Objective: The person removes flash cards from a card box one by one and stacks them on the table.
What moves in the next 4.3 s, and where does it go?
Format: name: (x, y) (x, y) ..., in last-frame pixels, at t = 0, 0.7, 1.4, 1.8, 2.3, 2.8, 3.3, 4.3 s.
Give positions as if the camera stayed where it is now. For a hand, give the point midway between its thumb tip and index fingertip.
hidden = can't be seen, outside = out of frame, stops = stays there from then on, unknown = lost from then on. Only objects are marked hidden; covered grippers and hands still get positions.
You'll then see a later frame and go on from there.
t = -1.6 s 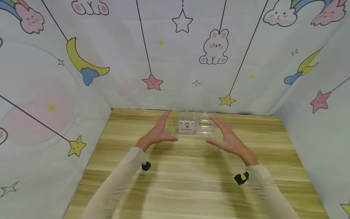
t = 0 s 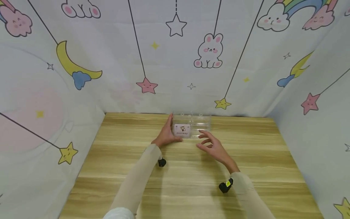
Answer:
pink monkey flash card: (182, 130) (182, 130) (182, 130) (182, 130) (182, 131) (181, 131) (189, 129) (199, 146)
right hand: (194, 137) (187, 130) (185, 129) (186, 129) (185, 130) (183, 128) (192, 124) (197, 142)

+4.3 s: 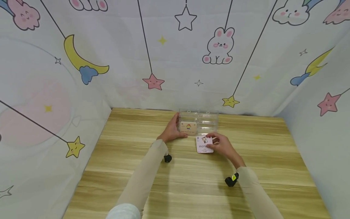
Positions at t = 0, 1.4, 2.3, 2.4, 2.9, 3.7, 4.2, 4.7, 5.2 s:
right hand: (203, 141) (203, 146) (194, 133) (193, 131) (191, 129) (191, 129) (191, 129) (190, 129) (189, 126)

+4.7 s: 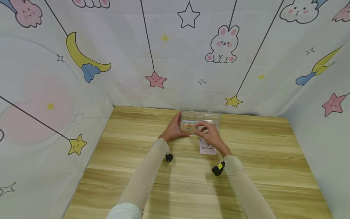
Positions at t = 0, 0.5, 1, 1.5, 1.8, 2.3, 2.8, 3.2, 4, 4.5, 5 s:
peach rainbow flash card: (189, 128) (190, 127) (196, 126) (203, 134) (205, 140) (208, 144) stops
right hand: (191, 129) (190, 126) (195, 123) (201, 129) (203, 134) (206, 138) stops

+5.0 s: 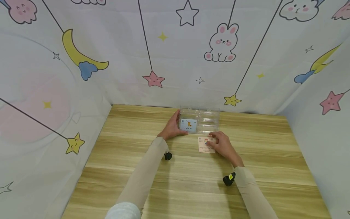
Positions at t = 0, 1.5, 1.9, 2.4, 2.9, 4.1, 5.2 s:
light blue giraffe flash card: (189, 125) (188, 126) (188, 126) (187, 127) (188, 125) (201, 133) (207, 142)
right hand: (204, 138) (191, 126) (191, 127) (188, 128) (188, 125) (199, 128) (206, 137)

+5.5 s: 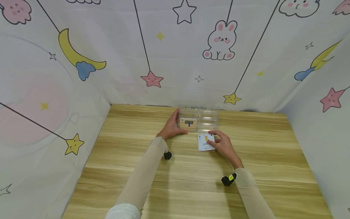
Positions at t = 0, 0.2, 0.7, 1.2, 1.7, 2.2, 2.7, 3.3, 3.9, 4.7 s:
right hand: (205, 137) (204, 137) (205, 138) (205, 138) (205, 139) (204, 137) (197, 131) (192, 126) stops

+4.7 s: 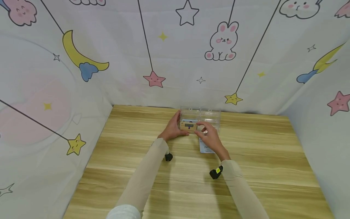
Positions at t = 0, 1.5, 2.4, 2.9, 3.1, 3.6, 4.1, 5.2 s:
orange flash card with blackboard picture: (189, 127) (193, 126) (207, 140) (211, 144) (209, 144) stops
right hand: (192, 127) (192, 125) (205, 135) (209, 137) (207, 137) (206, 138) stops

